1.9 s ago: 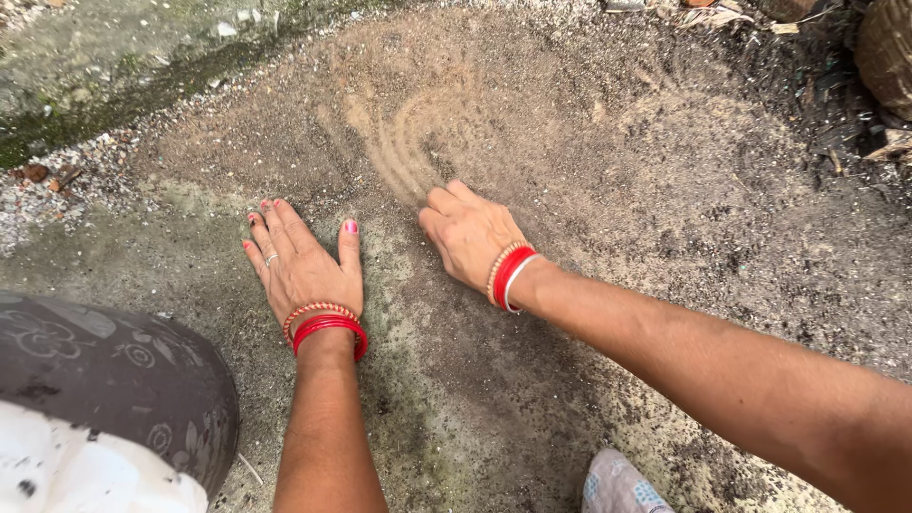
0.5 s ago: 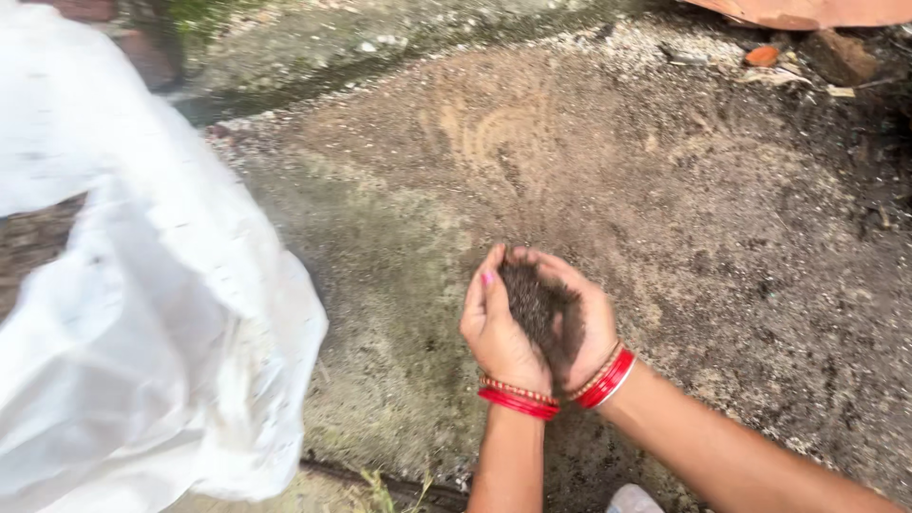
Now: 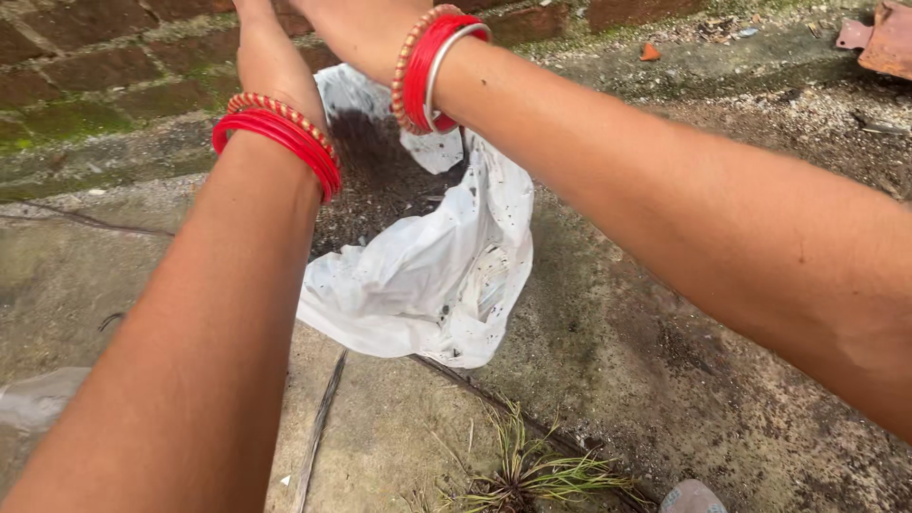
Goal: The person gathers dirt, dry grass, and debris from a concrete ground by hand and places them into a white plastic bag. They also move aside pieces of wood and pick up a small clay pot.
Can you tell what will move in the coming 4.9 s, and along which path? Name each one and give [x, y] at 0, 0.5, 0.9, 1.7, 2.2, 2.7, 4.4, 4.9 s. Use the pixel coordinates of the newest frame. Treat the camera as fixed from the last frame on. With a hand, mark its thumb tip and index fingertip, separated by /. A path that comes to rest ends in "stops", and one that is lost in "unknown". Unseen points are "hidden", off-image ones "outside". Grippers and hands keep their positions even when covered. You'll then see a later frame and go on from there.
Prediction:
handful of dark soil: [363, 157] [336, 144] [336, 144] [336, 144] [336, 144] hidden hidden hidden
grass clump with roots: [510, 484] [510, 484] [510, 484] [510, 484] [510, 484] [510, 484] [228, 220] [272, 203]
small blue and white packet: hidden hidden hidden outside outside outside [290, 336] hidden
left hand: outside/[323, 20] [183, 51]/[242, 76] [288, 100]/[268, 81] [295, 169]/[283, 124] [288, 161]/[266, 115] [437, 305]/[397, 260] [283, 289]/[265, 276] [347, 110]/[336, 115]

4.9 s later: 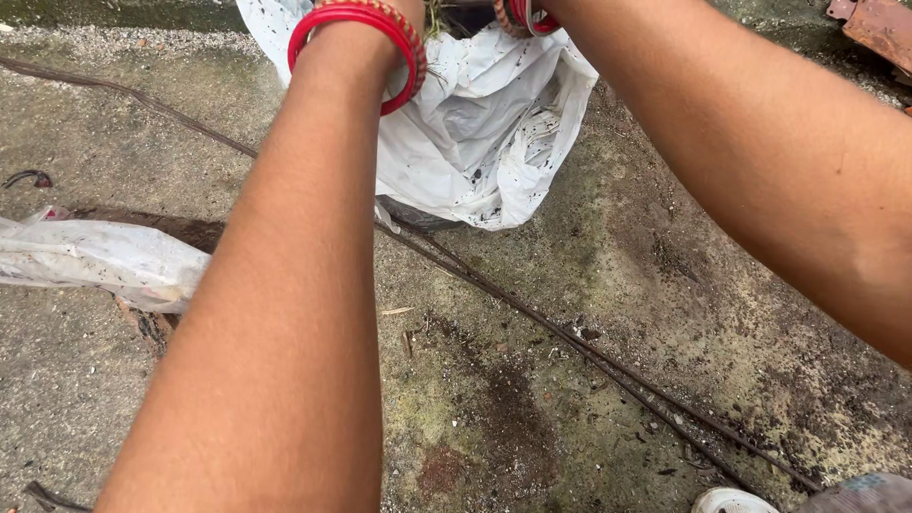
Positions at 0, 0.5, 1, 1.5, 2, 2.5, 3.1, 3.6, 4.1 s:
grass clump with roots: [298, 100] [386, 68] hidden hidden hidden hidden hidden hidden hidden
weathered brown wooden plank: [150, 325] [150, 325] [150, 325] [150, 325] [150, 325] [150, 325] [150, 325] [150, 325] [132, 349]
thin dark bent twig: [128, 495] [128, 495] [128, 495] [128, 495] [128, 495] [128, 495] [128, 495] [146, 461] [260, 421]
left hand: [357, 10]/[341, 17] [322, 105]/[289, 65] [400, 367]/[344, 341] [385, 364]/[338, 331] [398, 379]/[367, 339] [377, 408]/[345, 369] [357, 411]/[320, 379] [207, 463]/[118, 489] [326, 411]/[255, 384]

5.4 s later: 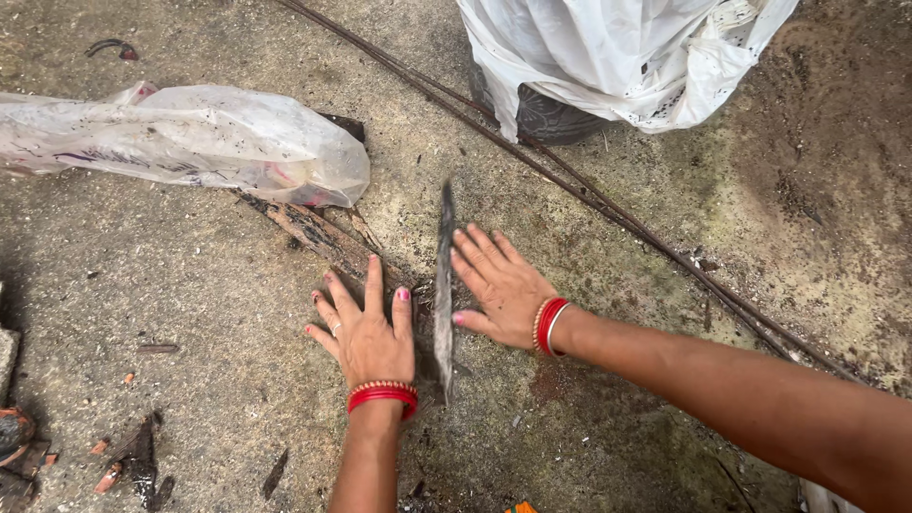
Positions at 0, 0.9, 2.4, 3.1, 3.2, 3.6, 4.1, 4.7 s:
pointed grey wood sliver: [445, 292] [502, 299] [502, 299] [502, 299] [502, 299] [221, 255] [184, 224] [193, 144]
weathered brown wooden plank: [328, 242] [239, 280] [121, 350] stops
left hand: [402, 292]/[365, 258] [246, 352]/[223, 335] [411, 450]/[354, 443] [311, 371]/[249, 369] [283, 363]/[220, 364] [288, 312]/[241, 287] [283, 310]/[258, 287] [261, 266]/[256, 241]
right hand: [450, 315]/[451, 249] [439, 344]/[433, 279] [433, 424]/[389, 373] [438, 399]/[419, 318] [438, 391]/[436, 295] [299, 341]/[314, 258] [294, 303]/[282, 271] [294, 263]/[273, 238]

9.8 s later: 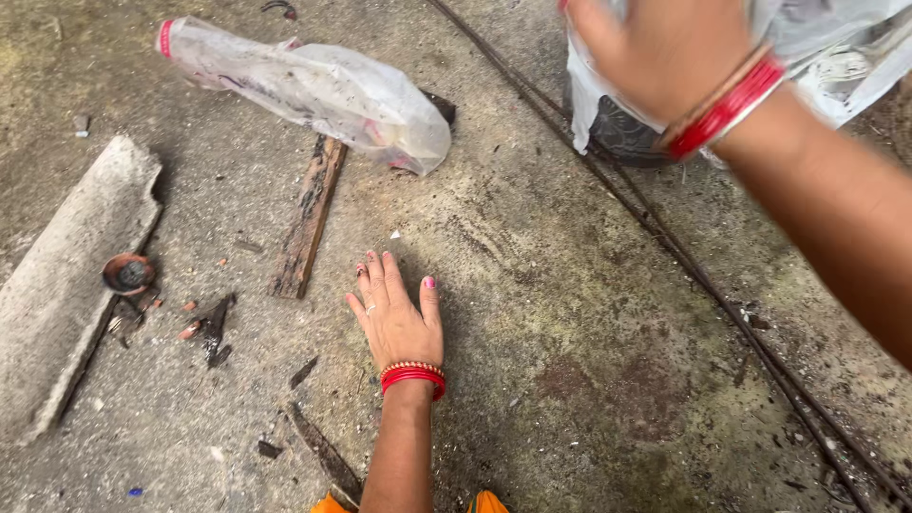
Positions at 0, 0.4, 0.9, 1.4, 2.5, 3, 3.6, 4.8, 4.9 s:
weathered brown wooden plank: [309, 214] [309, 214] [309, 214] [309, 214] [387, 163] [232, 250] stops
translucent plastic bag with pink print: [306, 88] [306, 88] [306, 88] [306, 88] [434, 109] [356, 192] stops
small clay pot: [130, 274] [130, 274] [130, 274] [162, 307] [233, 290] [233, 290] [241, 316] [346, 341] [346, 341]
left hand: [428, 280]/[382, 254] [321, 322]/[260, 312] [329, 355]/[285, 331] [188, 283]/[174, 290] [381, 216]/[337, 182] [358, 207]/[306, 157] [240, 317]/[221, 301] [241, 269]/[189, 254] [251, 251]/[212, 230]
right hand: [539, 70]/outside [537, 274]/[560, 210] [421, 372]/[396, 313] [393, 369]/[370, 316] [401, 351]/[388, 295] [398, 347]/[387, 294] [393, 344]/[377, 293] [377, 342]/[363, 291] [375, 344]/[359, 292]

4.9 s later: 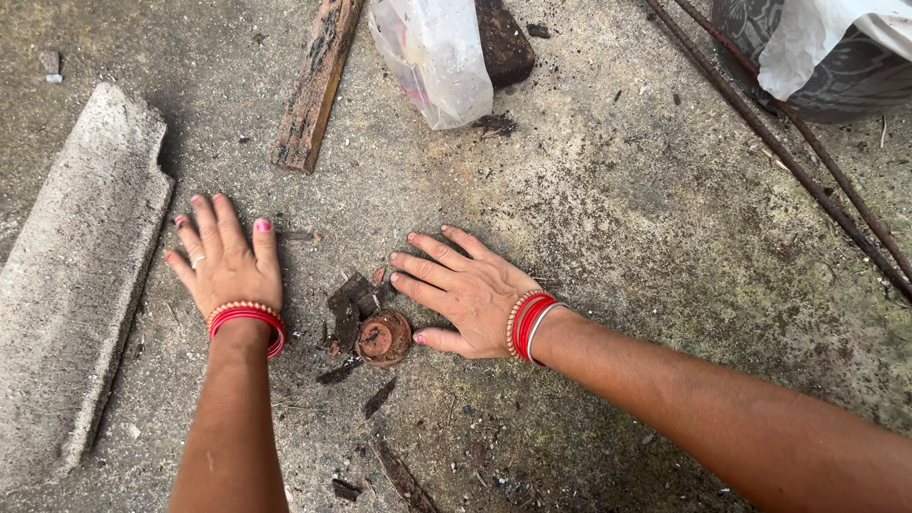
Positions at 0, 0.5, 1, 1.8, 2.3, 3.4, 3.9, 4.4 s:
small clay pot: [382, 339] [414, 401] outside outside outside outside outside outside
dark jagged bark piece: [349, 305] [349, 305] [349, 305] [349, 305] [349, 305] [349, 305] [360, 365] [372, 439]
long dark bark strip: [405, 476] [405, 476] [405, 476] [405, 476] [349, 463] [288, 417] hidden hidden
left hand: [262, 220]/[215, 193] [387, 342]/[385, 293] outside [297, 481]/[282, 444] [290, 475]/[270, 441] [282, 404]/[216, 406] [328, 412]/[304, 388] [340, 440]/[318, 402]
right hand: [414, 340]/[393, 275] [414, 333]/[398, 278] [538, 246]/[546, 167] outside [436, 488]/[378, 471] [363, 411]/[351, 315] [323, 414]/[317, 396] [364, 411]/[347, 401]

